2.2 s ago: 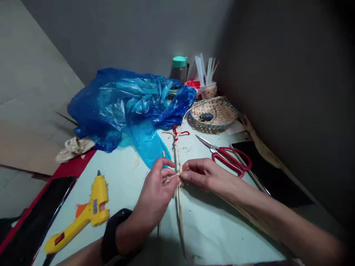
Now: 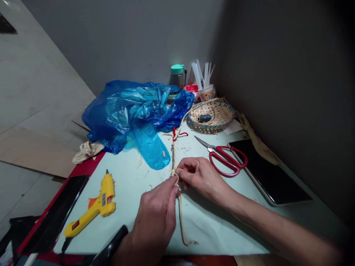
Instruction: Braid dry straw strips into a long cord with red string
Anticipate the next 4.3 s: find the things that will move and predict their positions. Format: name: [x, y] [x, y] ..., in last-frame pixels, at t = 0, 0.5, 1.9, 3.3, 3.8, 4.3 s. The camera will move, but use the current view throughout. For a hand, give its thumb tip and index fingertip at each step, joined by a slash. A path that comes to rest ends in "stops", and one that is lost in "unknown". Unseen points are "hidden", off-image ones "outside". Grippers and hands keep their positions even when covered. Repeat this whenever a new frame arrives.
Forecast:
left hand: [176, 190]/[183, 180] [186, 201]/[185, 188] [179, 174]/[179, 186] [173, 182]/[177, 189] [178, 193]/[180, 196] [184, 178]/[180, 178]
right hand: [178, 172]/[176, 179] [178, 174]/[176, 178] [183, 185]/[183, 191] [179, 175]/[178, 191] [180, 175]/[178, 189] [181, 177]/[180, 192]

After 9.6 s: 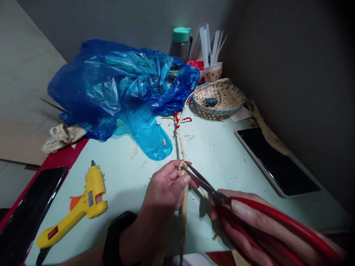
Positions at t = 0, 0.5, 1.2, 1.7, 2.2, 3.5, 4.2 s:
braided straw cord: [184, 164] [184, 163] [184, 163] [183, 162] [185, 167] [187, 171] [190, 178]
red-handled scissors: hidden [236, 211] [244, 167] [216, 139] [224, 141] stops
left hand: [194, 173]/[192, 167] [195, 174]/[194, 171] [191, 173]/[190, 164] [189, 170]/[193, 165] [192, 171]/[193, 178] unknown

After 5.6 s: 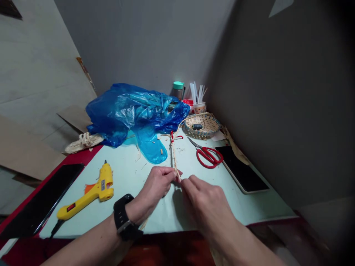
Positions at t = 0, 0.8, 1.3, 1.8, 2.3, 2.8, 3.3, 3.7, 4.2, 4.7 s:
left hand: [178, 174]/[182, 180] [179, 175]/[178, 174] [177, 191]/[183, 190] [178, 179]/[179, 181] [181, 177]/[180, 185] [179, 177]/[182, 184] [182, 179]/[185, 181] [176, 182]/[177, 193] [184, 206]/[190, 209] [186, 177]/[184, 182]
right hand: [188, 190]/[182, 190] [177, 172]/[174, 179] [178, 175]/[179, 183] [180, 174]/[179, 186] [182, 177]/[184, 186] [180, 196]/[175, 196] [177, 173]/[178, 184] [179, 176]/[177, 185] [182, 176]/[178, 185] [181, 181]/[178, 186]

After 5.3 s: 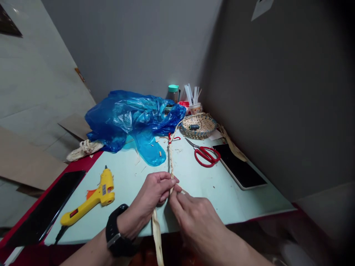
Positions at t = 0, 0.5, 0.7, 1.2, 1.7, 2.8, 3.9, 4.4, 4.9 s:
braided straw cord: [172, 174] [164, 169] [166, 169] [166, 166] [172, 172] [175, 174] [177, 177] [173, 177] [174, 175]
left hand: [178, 178]/[179, 183] [170, 175]/[170, 176] [171, 175]/[172, 177] [172, 170]/[172, 170] [177, 179]/[179, 178] [180, 216]/[187, 201] [180, 183]/[181, 196] [178, 185]/[181, 189] [179, 187]/[176, 184]
right hand: [181, 211]/[172, 207] [171, 153]/[168, 146] [169, 157]/[165, 148] [146, 244]/[140, 203] [196, 226]/[181, 220] [175, 181]/[169, 190] [184, 186]/[187, 194] [180, 204]/[178, 210] [176, 180]/[180, 195]

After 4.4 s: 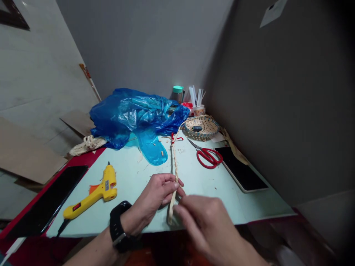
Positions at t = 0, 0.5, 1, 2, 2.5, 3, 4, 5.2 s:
braided straw cord: [176, 175] [177, 173] [178, 171] [176, 172] [175, 173] [175, 172] [181, 178] [184, 179]
left hand: [182, 184]/[184, 188] [182, 186]/[180, 183] [183, 206]/[190, 199] [180, 186]/[180, 188] [177, 186]/[180, 190] [180, 188]/[181, 186] [178, 187]/[178, 201] [189, 184]/[192, 187]
right hand: [183, 203]/[180, 208] [179, 179]/[183, 194] [180, 180]/[179, 193] [180, 187]/[179, 182] unknown

